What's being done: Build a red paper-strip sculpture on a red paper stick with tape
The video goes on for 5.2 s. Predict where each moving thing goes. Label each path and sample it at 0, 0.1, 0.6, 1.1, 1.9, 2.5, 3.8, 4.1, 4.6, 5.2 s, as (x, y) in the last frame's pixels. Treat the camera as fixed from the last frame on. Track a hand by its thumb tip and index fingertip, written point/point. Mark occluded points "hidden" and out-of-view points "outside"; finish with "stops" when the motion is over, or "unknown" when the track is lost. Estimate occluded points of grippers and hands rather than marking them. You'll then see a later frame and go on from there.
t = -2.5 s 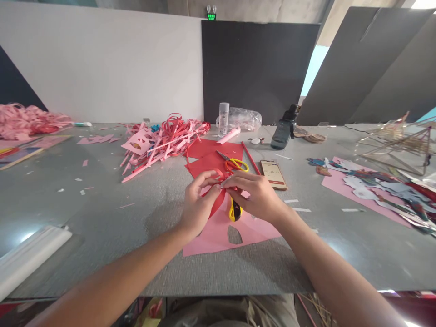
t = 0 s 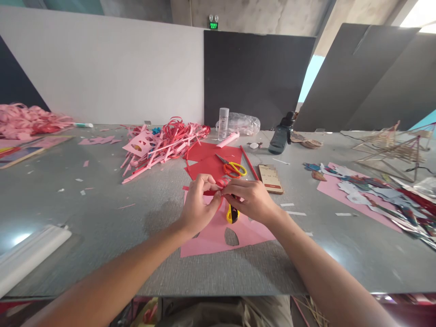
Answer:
left hand: (219, 193)/(214, 186) (220, 193)/(213, 186) (218, 191)/(211, 181) (218, 193)/(217, 176) (218, 194)/(220, 177) (219, 192)/(215, 176) stops

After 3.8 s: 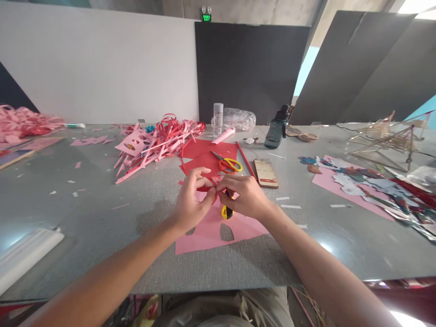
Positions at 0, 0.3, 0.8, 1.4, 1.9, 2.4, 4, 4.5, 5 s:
red paper-strip sculpture: (214, 186) (213, 187) (213, 186) (213, 185) (213, 185) (214, 186) (209, 181) (218, 193) (219, 196)
left hand: (214, 188)/(211, 174) (213, 187)/(207, 174) (213, 187)/(207, 174) (212, 187)/(207, 175) (212, 188)/(206, 174) (213, 187)/(206, 173) (203, 179)/(192, 170) (213, 189)/(211, 183) (214, 191)/(210, 179)
right hand: (223, 191)/(216, 194) (220, 190)/(218, 192) (220, 188)/(217, 191) (222, 191)/(219, 193) (220, 190)/(220, 192) (224, 190)/(222, 193) (231, 212)/(231, 216) unknown

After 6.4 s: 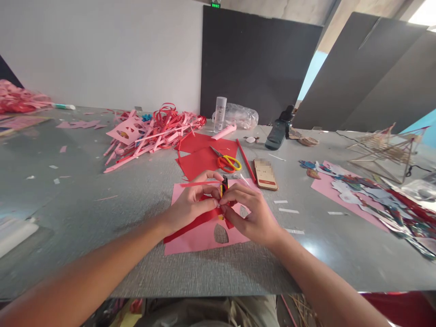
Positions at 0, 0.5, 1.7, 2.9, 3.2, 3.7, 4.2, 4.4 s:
left hand: (221, 202)/(221, 200) (223, 204)/(226, 186) (225, 204)/(226, 203) (227, 204)/(228, 185) (227, 209)/(230, 189) stops
right hand: (226, 207)/(219, 208) (226, 209)/(222, 210) (227, 209)/(222, 212) (232, 212)/(226, 214) (231, 217)/(227, 216) (233, 216)/(229, 216) stops

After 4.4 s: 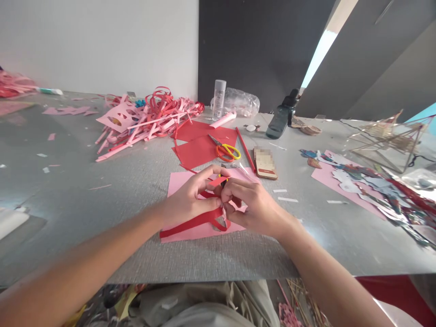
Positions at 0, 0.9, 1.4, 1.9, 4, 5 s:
red paper-strip sculpture: (219, 203) (220, 204) (221, 205) (221, 205) (212, 174) (220, 180)
left hand: (225, 201)/(230, 179) (227, 198)/(228, 177) (227, 199)/(227, 177) (221, 196)/(223, 171) (205, 169)/(205, 165) (212, 174)/(212, 165)
right hand: (230, 206)/(228, 207) (230, 203)/(230, 210) (231, 203)/(232, 211) (234, 206)/(236, 209) (279, 287)/(272, 286) (216, 193)/(221, 172)

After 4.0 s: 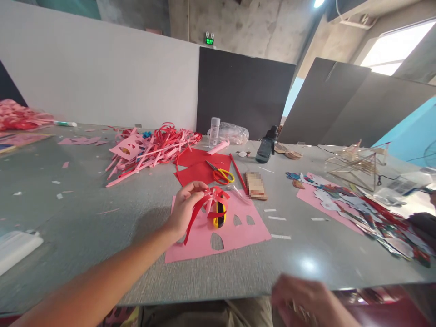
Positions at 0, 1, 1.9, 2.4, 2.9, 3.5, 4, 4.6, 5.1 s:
red paper-strip sculpture: (211, 197) (218, 202) (258, 178) (265, 177) (255, 175) (243, 182) (257, 178) (274, 175) (282, 170)
yellow and black utility knife: (219, 214) (219, 214) (219, 214) (219, 214) (219, 214) (219, 214) (219, 214) (219, 214) (227, 208)
left hand: (206, 193)/(206, 190) (211, 197)/(211, 190) (182, 183)/(184, 176) (200, 198)/(203, 185) (198, 200)/(195, 187) (201, 197)/(202, 188) (198, 199)/(195, 186) (207, 206)/(209, 194) (218, 229)/(228, 209)
right hand: (270, 295)/(264, 294) (215, 213)/(218, 195) (257, 176)/(270, 168) (267, 173)/(280, 169) (252, 180)/(268, 168) (245, 185)/(258, 167) (258, 178)/(270, 168) (277, 171)/(290, 168) (278, 169)/(286, 169)

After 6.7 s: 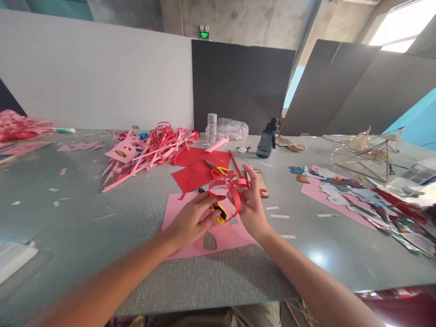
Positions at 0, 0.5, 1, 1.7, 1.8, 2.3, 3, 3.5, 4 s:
red paper-strip sculpture: (230, 185) (206, 189) (206, 191) (206, 193) (203, 191) (206, 193) (209, 195) (209, 195) (205, 190)
left hand: (219, 211)/(225, 202) (210, 197)/(211, 201) unknown
right hand: (228, 192)/(240, 169) (227, 201)/(227, 173) (251, 197)/(243, 198) (240, 200)/(234, 203) (242, 200)/(234, 206) (242, 203)/(238, 205) (245, 203)/(234, 188) (238, 190)/(237, 189) (239, 186)/(241, 184)

